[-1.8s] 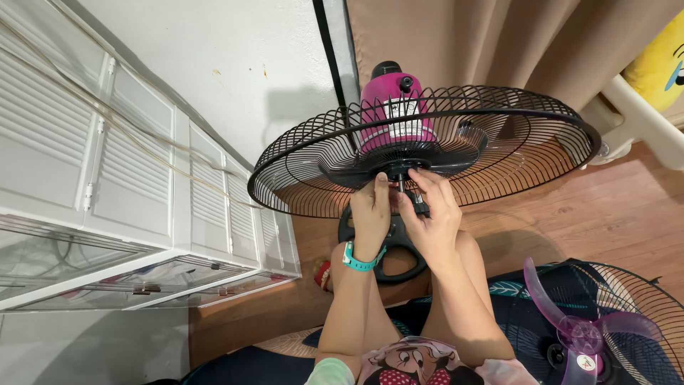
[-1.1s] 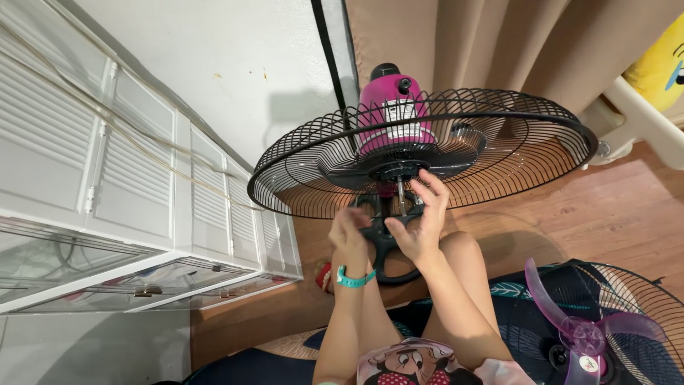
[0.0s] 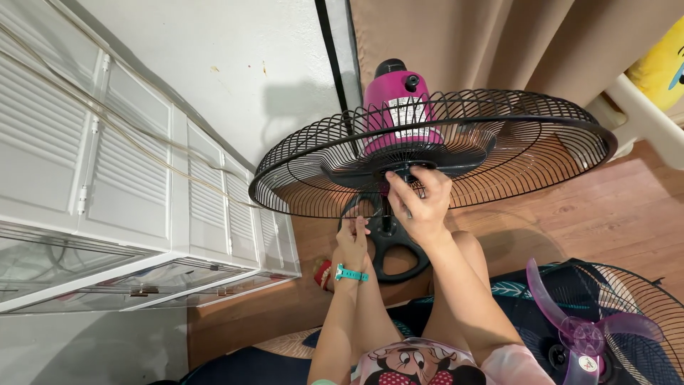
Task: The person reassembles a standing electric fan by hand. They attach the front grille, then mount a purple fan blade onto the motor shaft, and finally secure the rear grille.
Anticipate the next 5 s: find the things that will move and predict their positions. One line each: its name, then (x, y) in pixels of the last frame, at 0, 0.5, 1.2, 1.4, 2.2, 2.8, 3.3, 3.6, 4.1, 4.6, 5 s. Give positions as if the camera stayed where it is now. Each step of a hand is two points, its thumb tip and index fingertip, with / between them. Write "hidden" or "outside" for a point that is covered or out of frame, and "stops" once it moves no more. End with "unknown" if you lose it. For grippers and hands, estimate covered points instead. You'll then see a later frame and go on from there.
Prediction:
left hand: (360, 217)/(359, 210) (361, 220)/(361, 217) (362, 223)/(365, 225) stops
right hand: (398, 184)/(389, 176) (402, 190)/(385, 180) (388, 179)/(408, 167) (396, 181)/(394, 173) (386, 183)/(416, 167) (403, 189)/(389, 178) (382, 183)/(404, 170) (391, 184)/(390, 177) (382, 194)/(409, 184) (383, 182)/(409, 167) (398, 186)/(389, 181)

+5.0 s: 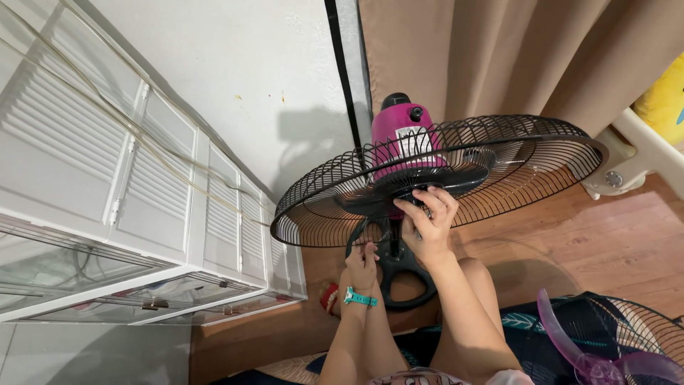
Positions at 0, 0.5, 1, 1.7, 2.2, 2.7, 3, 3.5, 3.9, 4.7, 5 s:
right hand: (409, 209)/(402, 203) (392, 213)/(429, 196) (409, 208)/(403, 203) (401, 209)/(424, 195) (411, 216)/(395, 212) (397, 208)/(431, 191) (401, 207)/(416, 195) (412, 214)/(426, 200) (395, 208)/(432, 191) (411, 212)/(405, 201) (397, 210)/(411, 199)

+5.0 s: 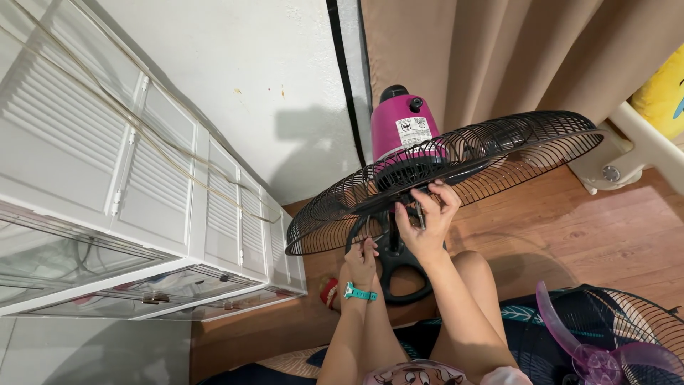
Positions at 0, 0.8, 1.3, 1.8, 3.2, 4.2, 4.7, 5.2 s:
black wire rear fan grille: (439, 182) (441, 180) (438, 178) (441, 207) (534, 290) (515, 285) stops
black plastic grille lock nut: (418, 197) (421, 199) (420, 204) (429, 236) (520, 309) (487, 309) (510, 308) (512, 311)
left hand: (369, 240)/(372, 242) (359, 229)/(362, 225) (326, 234)/(349, 226) (322, 255)/(345, 248) (396, 295)/(410, 297) (418, 286)/(403, 263) (417, 285)/(402, 258) (400, 226)/(373, 207)
right hand: (399, 203)/(414, 191) (406, 202)/(415, 191) (406, 211)/(416, 199) (414, 235)/(426, 225) (504, 307)/(520, 295) (469, 313)/(480, 296) (527, 297)/(507, 284) (524, 297)/(507, 291)

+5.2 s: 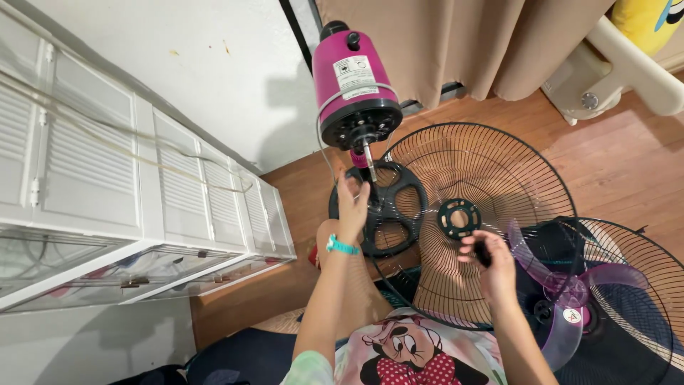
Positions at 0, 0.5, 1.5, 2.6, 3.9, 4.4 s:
black wire rear fan grille: (470, 222) (470, 222) (470, 222) (470, 228) (432, 252) (382, 214)
black plastic grille lock nut: (482, 253) (441, 262) (441, 260) (441, 270) hidden hidden
standing fan body with pink motor: (355, 89) (349, 95) (346, 104) (350, 98) stops
left hand: (368, 183)/(340, 167) (375, 155)/(367, 151) (372, 163)/(363, 160) (371, 226)/(373, 216) (282, 317)/(281, 291) (257, 289)/(256, 266)
right hand: (493, 238)/(477, 234) (426, 257)/(424, 250) (428, 256)/(429, 247) (430, 266)/(430, 257) (555, 259)/(547, 250) (533, 215)/(525, 203)

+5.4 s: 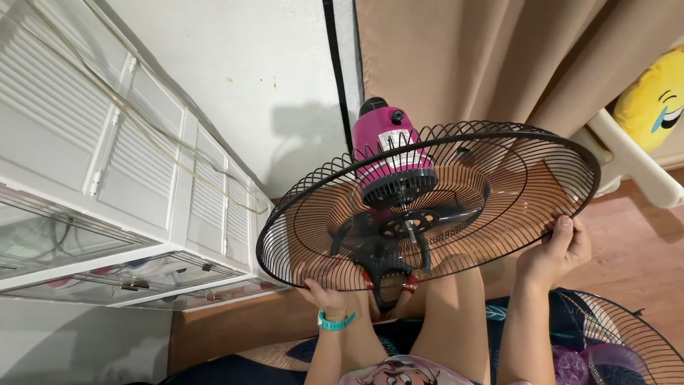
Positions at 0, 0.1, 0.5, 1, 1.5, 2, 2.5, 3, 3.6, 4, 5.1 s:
black wire rear fan grille: (423, 209) (423, 204) (419, 188) (417, 181) (418, 183) (421, 187) (418, 181) stops
black plastic grille lock nut: hidden hidden hidden hidden hidden hidden hidden hidden (530, 245) (428, 249) (404, 202)
left hand: (309, 279)/(306, 260) (310, 275)/(311, 256) (313, 266)/(331, 244) (316, 256)/(319, 244) (329, 238)/(331, 233) (333, 236)/(333, 233) (333, 237)/(333, 235) (328, 233)/(328, 232) (330, 233)/(333, 236) stops
right hand: (567, 218)/(556, 216) (568, 213)/(558, 211) (570, 195)/(559, 201) (564, 175)/(554, 183) (558, 165)/(547, 172) (557, 168)/(546, 173) (558, 166)/(549, 168) (560, 170)/(553, 170) (507, 240)/(546, 239) (403, 249)/(434, 241) (389, 210)/(409, 198)

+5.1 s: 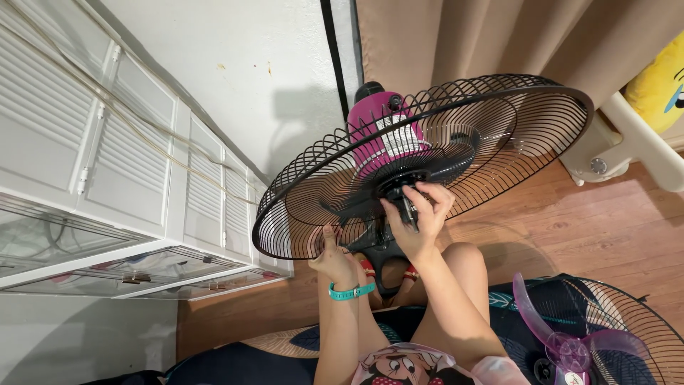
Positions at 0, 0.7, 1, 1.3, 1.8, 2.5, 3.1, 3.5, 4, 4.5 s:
right hand: (386, 200)/(406, 189) (387, 198)/(422, 184) (387, 202)/(421, 185) (385, 200)/(422, 183) (389, 201)/(424, 184) (389, 199)/(422, 176) stops

